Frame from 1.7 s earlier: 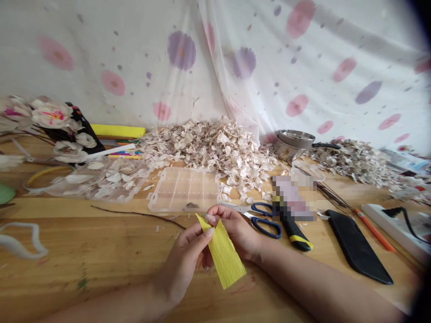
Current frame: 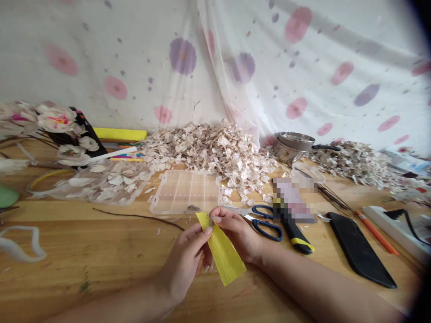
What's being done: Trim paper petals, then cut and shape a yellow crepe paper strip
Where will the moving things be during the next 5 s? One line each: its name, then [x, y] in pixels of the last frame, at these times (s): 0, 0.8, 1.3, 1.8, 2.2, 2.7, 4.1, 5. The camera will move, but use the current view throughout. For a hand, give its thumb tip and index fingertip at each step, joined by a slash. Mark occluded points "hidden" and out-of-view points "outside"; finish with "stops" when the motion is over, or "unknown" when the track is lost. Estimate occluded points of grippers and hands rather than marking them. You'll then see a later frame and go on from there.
yellow crepe paper strip: [224, 252] [229, 259] [229, 257] [232, 261] [222, 256] [216, 254] [227, 262] [222, 259]
left hand: [215, 228]/[215, 240] [218, 234]/[218, 249] [218, 234]/[218, 248] [225, 238]/[224, 252] [219, 233]/[216, 247] [214, 232]/[215, 245] [219, 237]/[218, 253] [213, 234]/[214, 246]

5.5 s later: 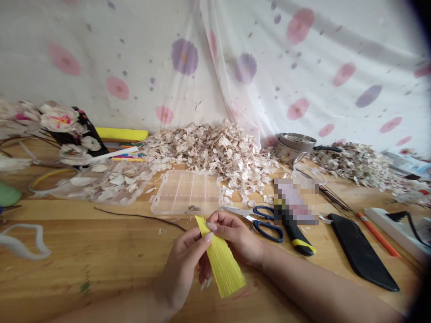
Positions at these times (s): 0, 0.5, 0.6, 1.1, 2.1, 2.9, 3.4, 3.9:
yellow crepe paper strip: [222, 259] [214, 261] [213, 262] [215, 264] [217, 265] [221, 261] stops
left hand: [214, 233]/[216, 245] [209, 230]/[213, 245] [210, 229]/[213, 238] [210, 225]/[214, 235] [214, 228]/[220, 227] [215, 227]/[218, 237] [214, 228]/[219, 232] [212, 230]/[216, 241]

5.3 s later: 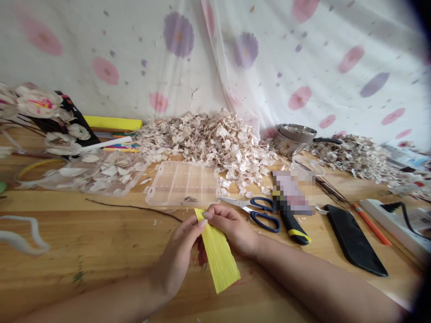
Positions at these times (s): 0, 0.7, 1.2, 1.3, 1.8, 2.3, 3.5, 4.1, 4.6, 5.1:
yellow crepe paper strip: [218, 253] [217, 252] [216, 253] [216, 253] [217, 254] [214, 261] [214, 258] [212, 256] [212, 255] [216, 258]

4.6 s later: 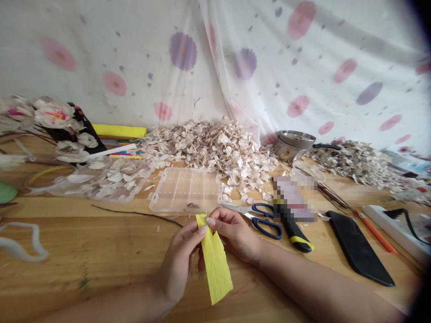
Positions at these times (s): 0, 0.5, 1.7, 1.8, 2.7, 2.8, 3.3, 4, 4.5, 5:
yellow crepe paper strip: [215, 261] [220, 264] [221, 265] [221, 265] [212, 259] [213, 259] [215, 264] [221, 266] [217, 251] [221, 257]
left hand: [209, 228]/[210, 240] [211, 229]/[213, 241] [214, 232]/[217, 244] [216, 233]/[217, 247] [211, 230]/[216, 242] [211, 231]/[216, 244] [211, 230]/[218, 235] [212, 229]/[214, 240] [209, 223]/[212, 235] [215, 228]/[217, 236]
right hand: [209, 220]/[212, 227] [210, 219]/[216, 234] [212, 219]/[212, 249] [212, 220]/[212, 249] [210, 221]/[209, 243] [211, 220]/[208, 247] [214, 217]/[213, 239] [213, 218]/[209, 239] [210, 219]/[212, 228] [209, 218]/[212, 231]

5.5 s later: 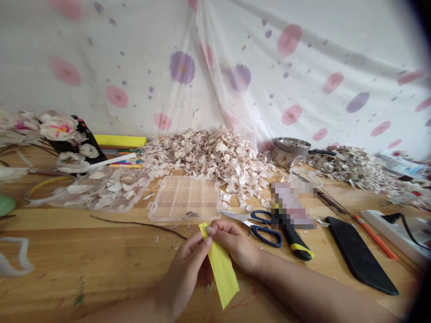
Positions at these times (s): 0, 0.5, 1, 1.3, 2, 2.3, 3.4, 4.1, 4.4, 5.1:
yellow crepe paper strip: [221, 266] [219, 261] [218, 259] [219, 259] [215, 273] [211, 271] [208, 268] [209, 269] [209, 267] [208, 265]
left hand: [218, 238]/[220, 243] [212, 234]/[213, 247] [206, 233]/[211, 245] [207, 232]/[212, 245] [209, 234]/[211, 247] [206, 232]/[211, 236] [211, 229]/[216, 234] [212, 233]/[219, 237] [211, 231]/[215, 238] [209, 232]/[213, 233]

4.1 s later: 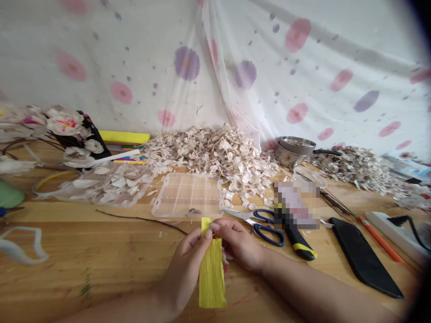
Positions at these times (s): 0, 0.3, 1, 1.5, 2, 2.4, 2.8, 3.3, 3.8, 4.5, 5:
left hand: [215, 230]/[221, 234] [214, 228]/[217, 235] [212, 229]/[216, 230] [217, 234]/[216, 244] [216, 233]/[217, 243] [215, 233]/[216, 243] [216, 232]/[218, 245] [217, 233]/[222, 235] [218, 234]/[223, 236] [219, 234]/[222, 239] [217, 234]/[220, 245]

